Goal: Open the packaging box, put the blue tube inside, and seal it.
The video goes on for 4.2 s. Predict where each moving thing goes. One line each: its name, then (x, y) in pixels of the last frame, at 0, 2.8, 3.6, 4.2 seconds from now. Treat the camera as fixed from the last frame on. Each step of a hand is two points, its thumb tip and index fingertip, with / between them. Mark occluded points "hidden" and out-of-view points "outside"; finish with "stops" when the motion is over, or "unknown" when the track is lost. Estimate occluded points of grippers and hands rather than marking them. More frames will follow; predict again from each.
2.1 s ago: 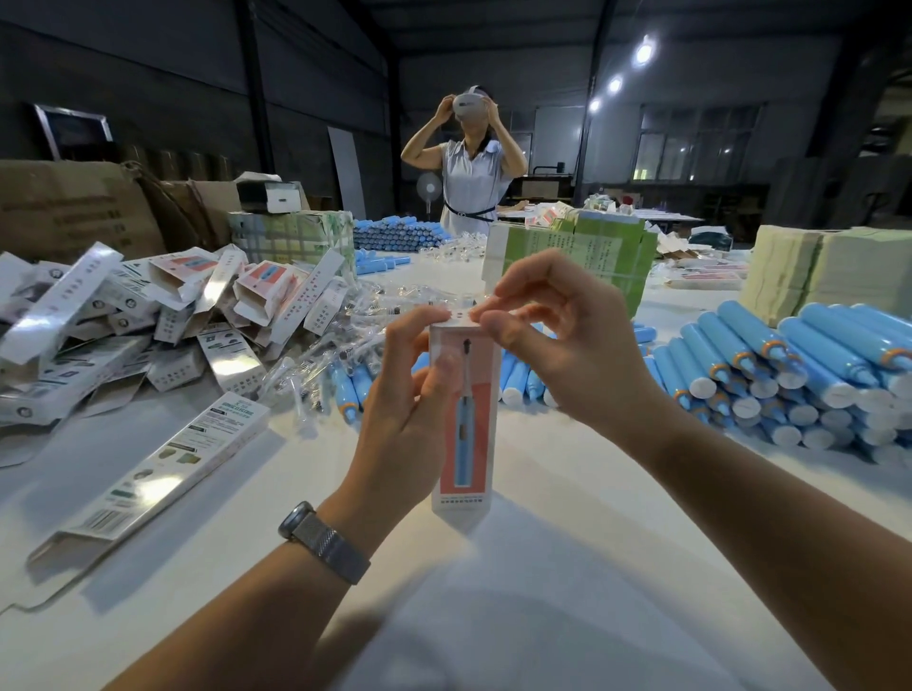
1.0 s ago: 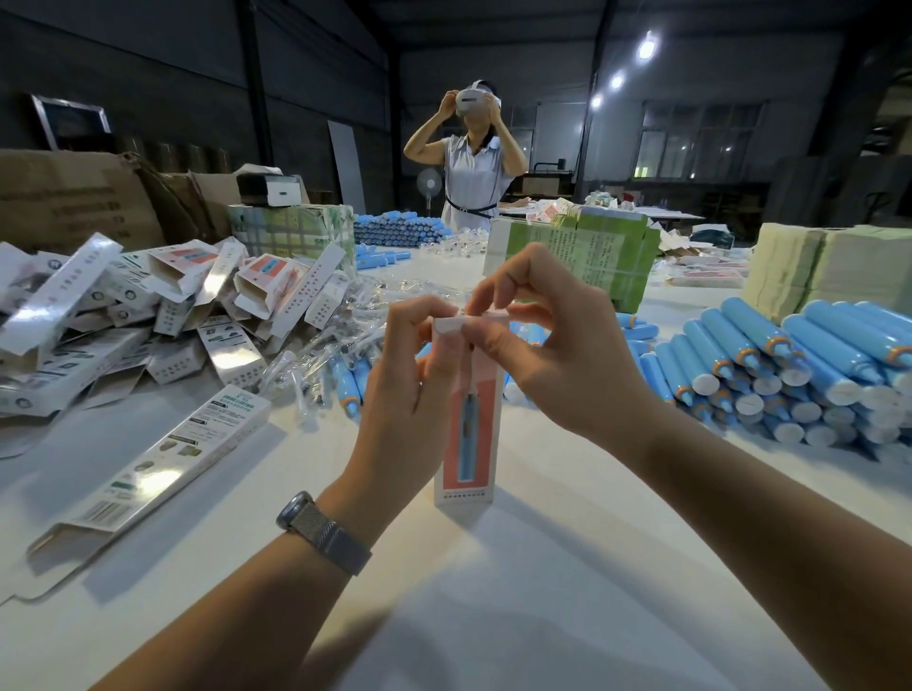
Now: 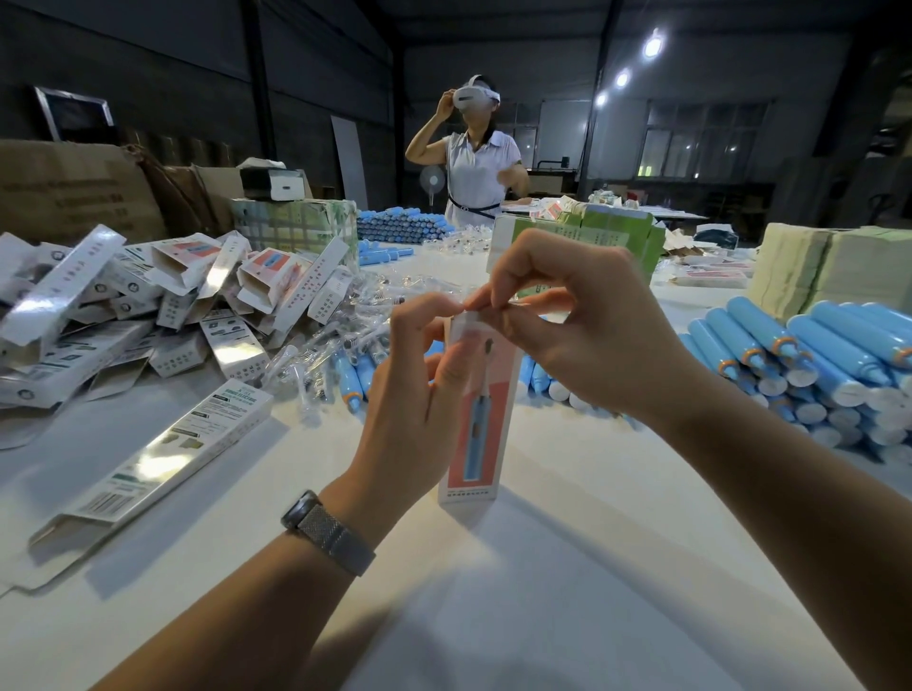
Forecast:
white and pink toothbrush box: (479, 407) outside hidden hidden
white and pink toothbrush box: (170, 459) hidden (301, 389) (460, 352)

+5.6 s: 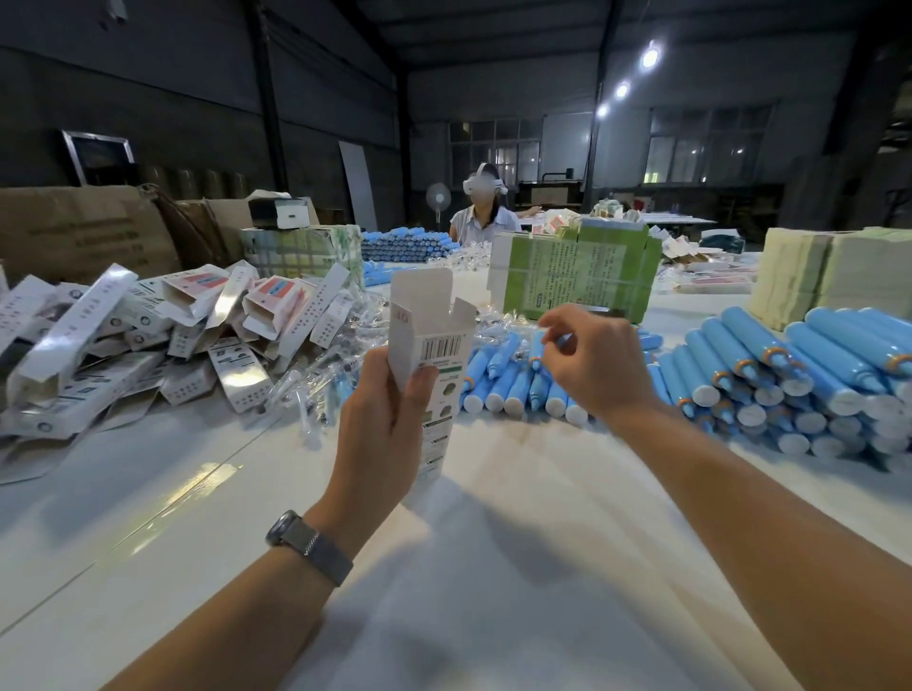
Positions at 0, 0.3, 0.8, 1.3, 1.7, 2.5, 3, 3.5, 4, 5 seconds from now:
white and pink toothbrush box: (432, 392) (394, 349) (418, 365) (432, 379) (412, 372) (210, 318) (348, 339) (427, 367) (442, 383) (461, 407)
blue tube: (547, 365) (535, 319) (500, 291) (464, 299) hidden hidden hidden hidden hidden hidden
brush head in clear wrapper: hidden hidden hidden hidden hidden hidden (407, 338) (492, 293) (471, 331) hidden
left hand: (425, 366)/(413, 376) (393, 354)/(372, 356) (423, 372)/(411, 370) (426, 374)/(407, 375) (416, 370)/(407, 368) (219, 326)/(206, 310) (359, 349)/(342, 358) (427, 381)/(407, 388) (447, 388)/(425, 389) (449, 377)/(409, 314)
right hand: (554, 340)/(541, 327) (588, 240)/(576, 239) (578, 215)/(573, 202) (511, 241)/(500, 223) (426, 342)/(410, 308) (305, 431)/(295, 413) (403, 345)/(399, 322) (490, 289)/(534, 248) (467, 354)/(472, 344) (448, 353)/(445, 315)

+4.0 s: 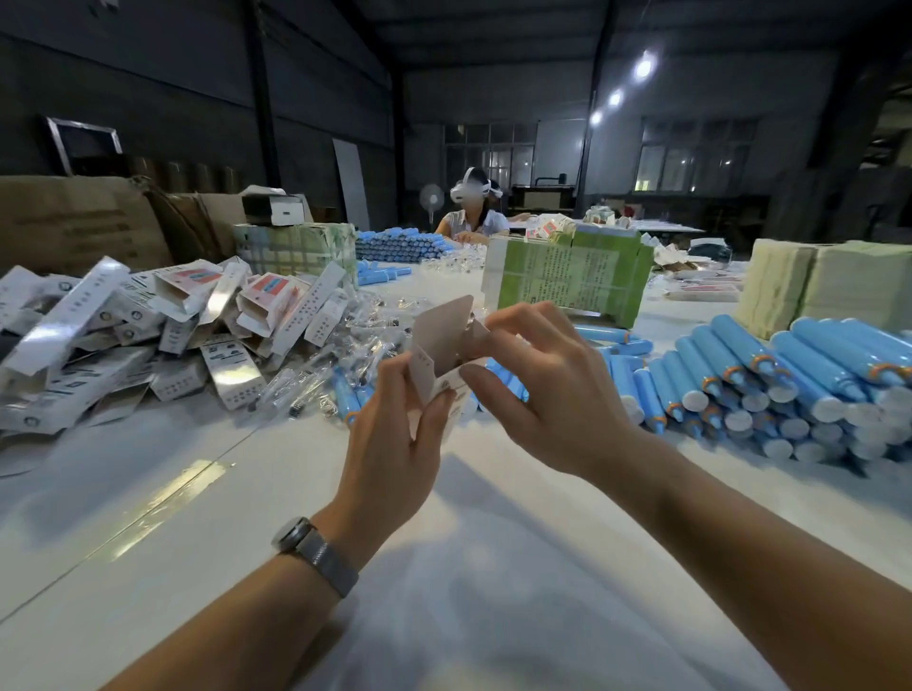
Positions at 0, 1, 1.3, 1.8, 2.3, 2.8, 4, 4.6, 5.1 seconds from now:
white and pink toothbrush box: (442, 385) (457, 407) (467, 426) (471, 434) (473, 435) (473, 437) (480, 433) (488, 434) (491, 433)
left hand: (446, 389)/(425, 390) (450, 378)/(412, 315) (453, 380)/(440, 339) (450, 377)/(455, 340) (451, 381)/(422, 331) (459, 381)/(449, 348) (453, 356)/(456, 331) (465, 361)/(459, 335) (496, 380)/(441, 345)
right hand: (468, 356)/(471, 346) (449, 355)/(447, 317) (459, 363)/(487, 313) (466, 366)/(485, 337) (462, 365)/(466, 333) (470, 346)/(466, 343) (471, 338)/(456, 331) (471, 333)/(458, 334) (465, 337)/(471, 345)

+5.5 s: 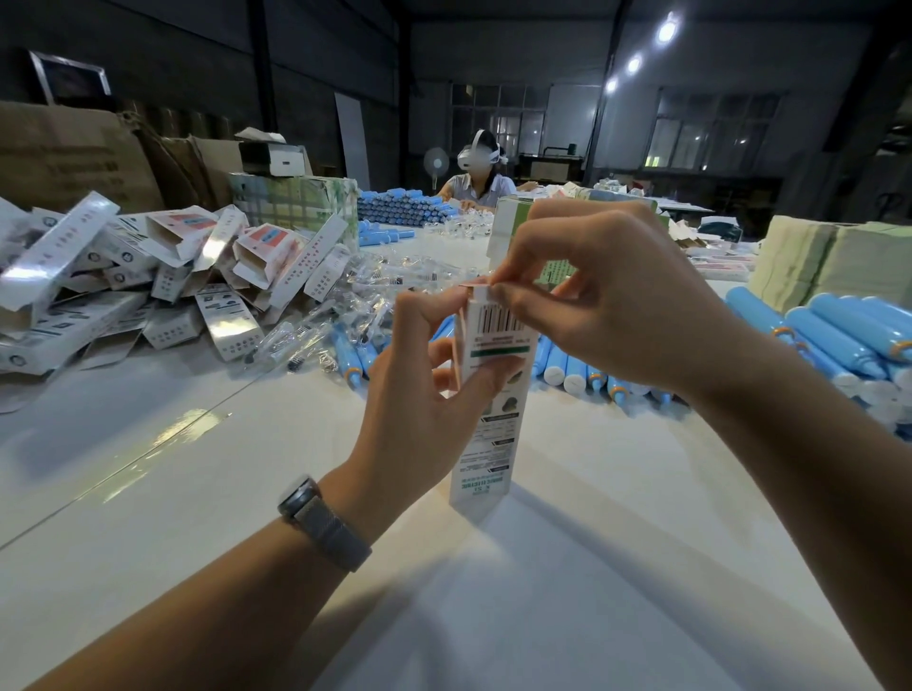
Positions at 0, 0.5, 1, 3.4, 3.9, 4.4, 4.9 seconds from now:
white and pink toothbrush box: (492, 399) (490, 399) (486, 397) outside hidden hidden hidden
white and pink toothbrush box: (228, 322) (228, 322) (228, 322) (228, 322) (228, 322) (209, 303) (469, 293)
right hand: (498, 284)/(499, 292) (504, 295)/(485, 296) (507, 315)/(513, 284) unknown

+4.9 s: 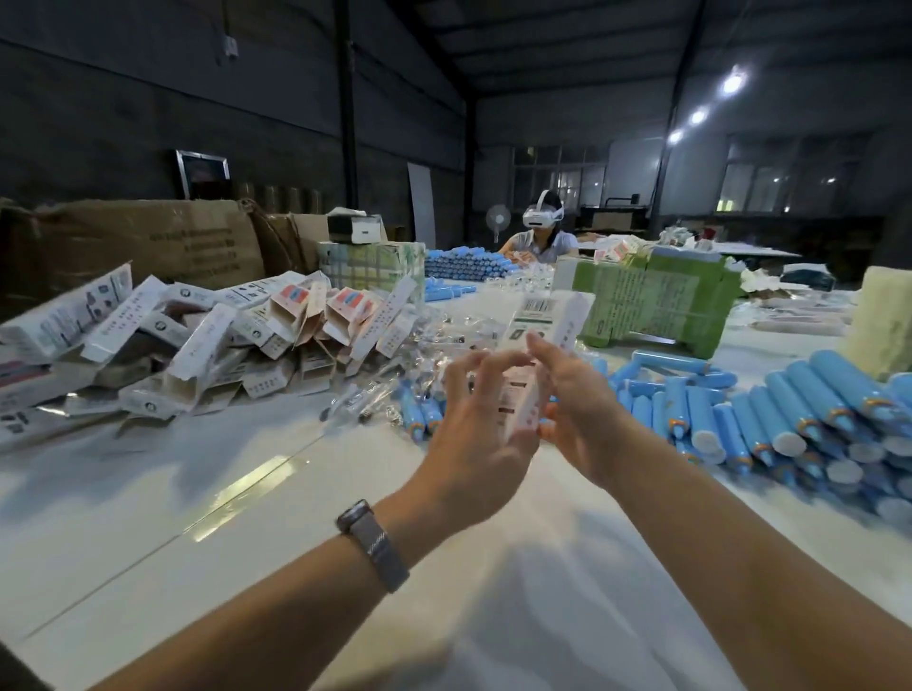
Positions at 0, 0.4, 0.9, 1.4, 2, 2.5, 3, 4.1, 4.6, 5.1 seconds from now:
white and pink toothbrush box: (527, 363) (513, 389) (501, 395) (495, 397) (497, 396) (510, 402) (511, 401) (498, 378) (404, 359) (404, 359)
blue tube: hidden hidden hidden hidden hidden (628, 453) (612, 265) (515, 339) hidden hidden
left hand: (527, 429)/(534, 359) (537, 425)/(529, 375) (529, 437)/(495, 399) (534, 437)/(490, 396) (532, 437)/(489, 396) (514, 412)/(496, 386) (513, 423)/(496, 405) (498, 414)/(480, 401) (419, 375)/(395, 367) (419, 373)/(395, 366)
right hand: (521, 338)/(512, 348) (503, 383)/(516, 324) (595, 373)/(597, 352) (618, 427)/(610, 424) (607, 443)/(616, 438) (611, 451)/(629, 429) (616, 254)/(650, 217) (526, 326)/(520, 312) (474, 388)/(446, 358) (440, 368)/(433, 371)

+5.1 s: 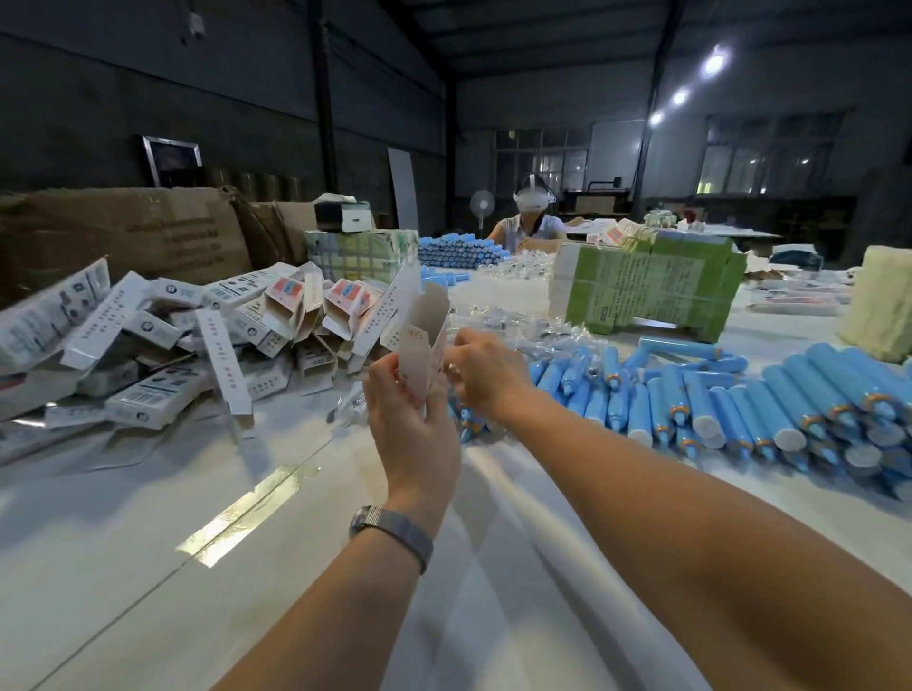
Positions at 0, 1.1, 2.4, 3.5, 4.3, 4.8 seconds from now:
white and pink toothbrush box: (422, 356) (521, 373) (565, 451) (570, 455) (575, 459) (576, 460)
brush head in clear wrapper: (446, 365) (559, 321) hidden hidden hidden hidden
left hand: (437, 371)/(412, 365) (527, 402)/(511, 389) (549, 387)/(549, 346) (556, 387)/(563, 346) (563, 388)/(567, 348) (560, 366)/(570, 359)
right hand: (452, 363)/(445, 367) (575, 348)/(542, 338) (567, 380)/(575, 348) (565, 378)/(567, 363) (565, 368)/(564, 348) (563, 365)/(564, 360)

